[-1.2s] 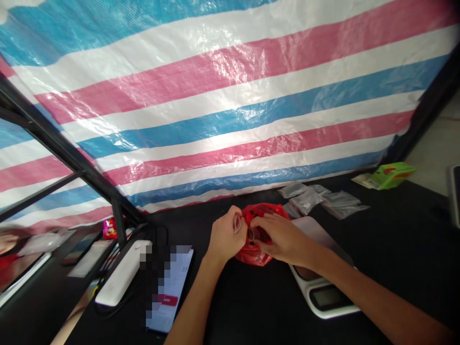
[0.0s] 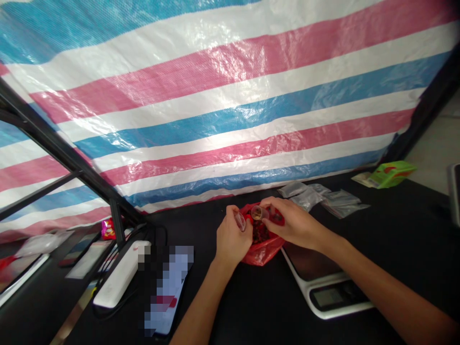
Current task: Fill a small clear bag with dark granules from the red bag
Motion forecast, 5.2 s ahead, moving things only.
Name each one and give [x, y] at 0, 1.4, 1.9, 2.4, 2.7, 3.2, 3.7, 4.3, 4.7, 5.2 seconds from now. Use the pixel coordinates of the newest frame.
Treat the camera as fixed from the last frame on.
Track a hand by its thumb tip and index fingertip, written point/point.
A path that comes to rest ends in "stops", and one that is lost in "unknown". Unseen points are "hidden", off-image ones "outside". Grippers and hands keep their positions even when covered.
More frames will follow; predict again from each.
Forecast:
small clear zip bag: [239, 221] [245, 222] [233, 217] [240, 222] [238, 225] [232, 221] [230, 219] [245, 223] [245, 225] [240, 219]
small clear scoop cup: [258, 214] [254, 221] [260, 210] [259, 229] [260, 230] [259, 224] [256, 228] [253, 218] [251, 222] [259, 204]
left hand: [246, 220]/[241, 214] [252, 226]/[248, 205] [238, 211]/[235, 210] [243, 222]/[239, 216] [238, 226]/[237, 224] [241, 219]/[238, 224] [242, 213]/[240, 220] [249, 222]/[248, 218] [255, 225]/[252, 218] [253, 217]/[245, 214]
right hand: [267, 221]/[261, 213] [260, 226]/[249, 218] [268, 217]/[255, 206] [269, 231]/[252, 230] [265, 233]/[254, 228] [263, 228]/[258, 221] [257, 233]/[250, 228] [258, 223]/[248, 211] [262, 225]/[243, 212] [269, 209]/[258, 198]

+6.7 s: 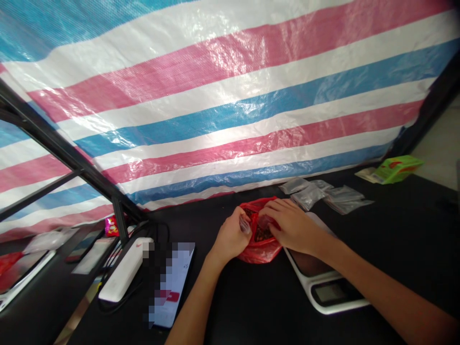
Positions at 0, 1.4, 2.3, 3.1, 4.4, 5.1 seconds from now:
small clear zip bag: [244, 226] [240, 219] [243, 227] [224, 218] [224, 214] hidden
small clear scoop cup: [264, 222] hidden [258, 222] [261, 220] [253, 210] [251, 202]
red plastic bag of dark granules: [260, 233] [259, 229] [264, 233] [257, 223] [251, 221] [251, 223]
left hand: [247, 228]/[248, 221] [251, 220]/[244, 220] [241, 218]/[233, 219] [231, 218]/[226, 213] [232, 207]/[219, 201] unknown
right hand: [273, 222]/[261, 221] [252, 264]/[242, 257] [266, 228]/[263, 223] [269, 222]/[258, 216] [257, 214]/[248, 206] [258, 206]/[248, 196]

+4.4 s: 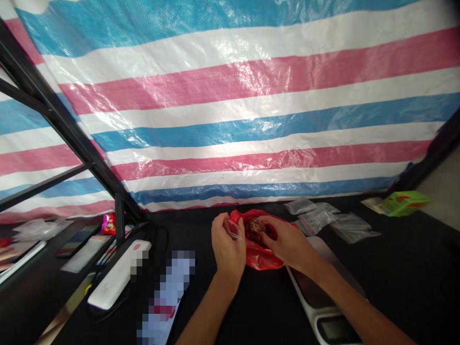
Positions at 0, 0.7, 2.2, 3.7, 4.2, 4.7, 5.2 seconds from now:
small clear zip bag: [231, 228] hidden [241, 234] [222, 225] [231, 225] [225, 224] [242, 232]
small clear scoop cup: [259, 227] [260, 219] [261, 231] [261, 236] [259, 236] [255, 238] [256, 220]
red plastic bag of dark granules: [259, 239] [258, 241] [258, 241] [250, 235] [253, 236] [253, 236] [259, 240]
right hand: [263, 231]/[254, 222] [266, 224]/[257, 212] [270, 233]/[256, 228] [267, 237]/[259, 232] [263, 238]/[257, 233] [260, 240]/[253, 236] [264, 226]/[256, 214]

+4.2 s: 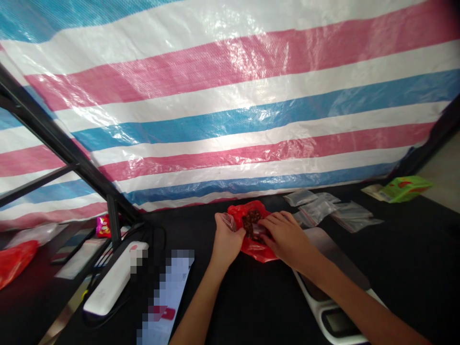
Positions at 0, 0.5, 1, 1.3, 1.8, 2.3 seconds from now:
small clear zip bag: [229, 221] [223, 220] [242, 228] [245, 230] [235, 224] [236, 227]
small clear scoop cup: [259, 230] [255, 233] [256, 215] [252, 224] [261, 224] [260, 226]
left hand: [242, 228]/[230, 220] [234, 218]/[226, 220] [248, 224]/[247, 222] [254, 227]/[251, 222] [242, 219]/[237, 221] [244, 229]/[242, 226]
right hand: [263, 232]/[257, 227] [260, 235]/[253, 231] [263, 221]/[255, 209] [263, 226]/[247, 218] [271, 225]/[260, 218] [267, 229]/[260, 223]

